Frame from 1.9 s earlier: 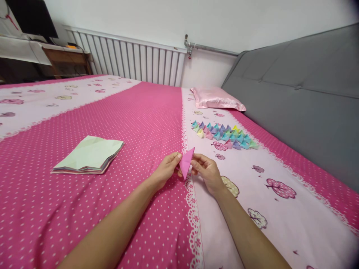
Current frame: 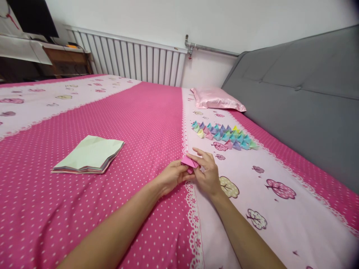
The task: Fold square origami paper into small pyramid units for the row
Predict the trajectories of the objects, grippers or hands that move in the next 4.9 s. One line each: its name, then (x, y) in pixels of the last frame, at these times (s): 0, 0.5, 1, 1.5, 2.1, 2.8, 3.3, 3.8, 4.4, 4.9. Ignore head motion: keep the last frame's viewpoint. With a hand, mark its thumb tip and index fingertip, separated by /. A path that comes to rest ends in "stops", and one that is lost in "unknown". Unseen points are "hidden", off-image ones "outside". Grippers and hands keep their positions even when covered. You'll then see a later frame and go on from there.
magenta folded origami paper: (190, 162) (183, 160) (192, 170) (191, 168) (193, 171) (189, 162) (183, 167) (185, 163) (190, 161) (190, 161)
left hand: (193, 166)/(196, 166) (191, 162)/(193, 163) (197, 173)/(198, 179) (199, 178)/(196, 182) (195, 166)/(193, 175) (190, 161)/(190, 165) (185, 159)/(186, 164) (186, 160)/(189, 164) (193, 167)/(197, 170) (191, 160)/(194, 166)
right hand: (197, 164)/(187, 154) (193, 162)/(185, 152) (193, 161)/(192, 164) (192, 159)/(192, 163) (193, 160)/(193, 161) (192, 162)/(195, 156) (188, 177)/(183, 165) (190, 169)/(184, 165) (191, 164)/(188, 163) (195, 160)/(198, 155)

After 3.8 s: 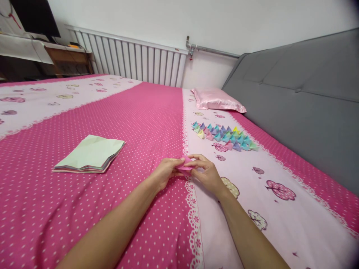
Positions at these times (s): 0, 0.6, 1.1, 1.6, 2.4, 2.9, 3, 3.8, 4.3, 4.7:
magenta folded origami paper: (186, 164) (190, 162) (190, 162) (190, 164) (194, 170) (195, 171) (195, 171) (194, 169) (187, 155) (189, 156)
left hand: (186, 160)/(189, 165) (194, 167)/(197, 171) (191, 161)/(195, 167) (193, 165)/(193, 171) (194, 166)/(194, 175) (192, 164)/(193, 174) (191, 167)/(192, 174) (192, 172)/(195, 172) (191, 160)/(186, 160) (188, 158)/(186, 160)
right hand: (190, 169)/(185, 165) (191, 164)/(188, 163) (195, 160)/(198, 155) (193, 162)/(193, 162) (195, 159)/(194, 161) (196, 159)/(197, 162) (195, 159)/(196, 163) (195, 159)/(194, 160) (193, 160)/(195, 162) (192, 160)/(193, 156)

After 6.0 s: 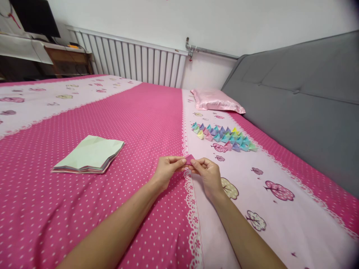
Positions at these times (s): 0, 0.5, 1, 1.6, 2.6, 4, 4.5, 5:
left hand: (189, 160)/(189, 160) (190, 163)/(191, 161) (191, 165)/(190, 165) (191, 164)/(189, 169) (190, 160)/(190, 166) (192, 166)/(188, 151) (196, 170)/(189, 173) (197, 173)/(192, 176)

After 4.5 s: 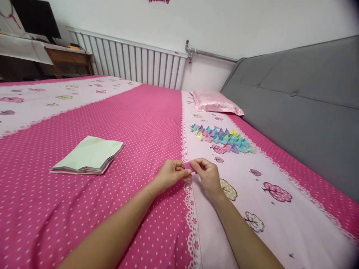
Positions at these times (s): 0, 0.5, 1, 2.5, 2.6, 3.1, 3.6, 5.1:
left hand: (195, 171)/(188, 175) (196, 174)/(191, 177) (191, 167)/(188, 166) (184, 170)/(187, 170) (183, 171)/(187, 171) (182, 170)/(184, 170) (183, 169)/(186, 169) (178, 169)/(182, 169)
right hand: (191, 162)/(190, 164) (191, 162)/(191, 167) (190, 164)/(188, 160) (186, 167)/(186, 170) (186, 167)/(186, 170) (187, 167)/(184, 169) (188, 168)/(186, 168) (189, 168)/(187, 169)

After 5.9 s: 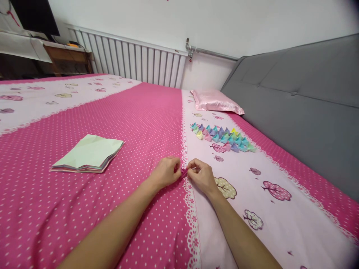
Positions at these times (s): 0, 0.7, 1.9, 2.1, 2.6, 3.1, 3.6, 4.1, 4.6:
magenta folded origami paper: (184, 172) (183, 173) (183, 171) (182, 172) (185, 159) (183, 162) (184, 163) (186, 165) (187, 165)
left hand: (178, 169)/(179, 171) (179, 172)/(180, 177) (179, 176)/(181, 178) (180, 175)/(180, 178) (188, 161)/(190, 162) (185, 160)/(189, 164) (186, 162)/(188, 167) (191, 166)/(188, 174) (186, 173)/(187, 172)
right hand: (190, 170)/(187, 170) (190, 172)/(182, 173) (185, 174)/(181, 172) (183, 175)/(181, 174) (188, 165)/(185, 162) (183, 169)/(182, 162) (186, 168)/(182, 166) (188, 170)/(187, 174) (188, 169)/(187, 176)

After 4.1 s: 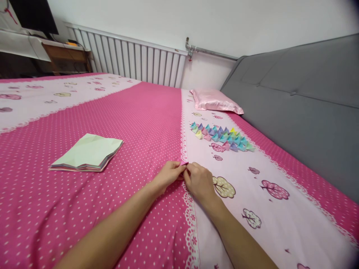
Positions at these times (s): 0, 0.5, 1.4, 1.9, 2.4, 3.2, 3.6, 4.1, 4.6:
magenta folded origami paper: (185, 164) (187, 164) (176, 164) (188, 153) (215, 144) stops
left hand: (190, 165)/(187, 173) (185, 172)/(186, 171) (173, 149)/(184, 157) (173, 148)/(181, 158) (175, 152)/(182, 161) (176, 158)/(180, 164) (134, 222)/(150, 220) outside outside
right hand: (187, 169)/(186, 173) (187, 169)/(186, 175) (180, 173)/(179, 166) (192, 160)/(190, 159) (222, 145)/(219, 145) (249, 192)/(255, 184) (260, 239)/(267, 223) (259, 236)/(269, 224) (260, 236)/(270, 224)

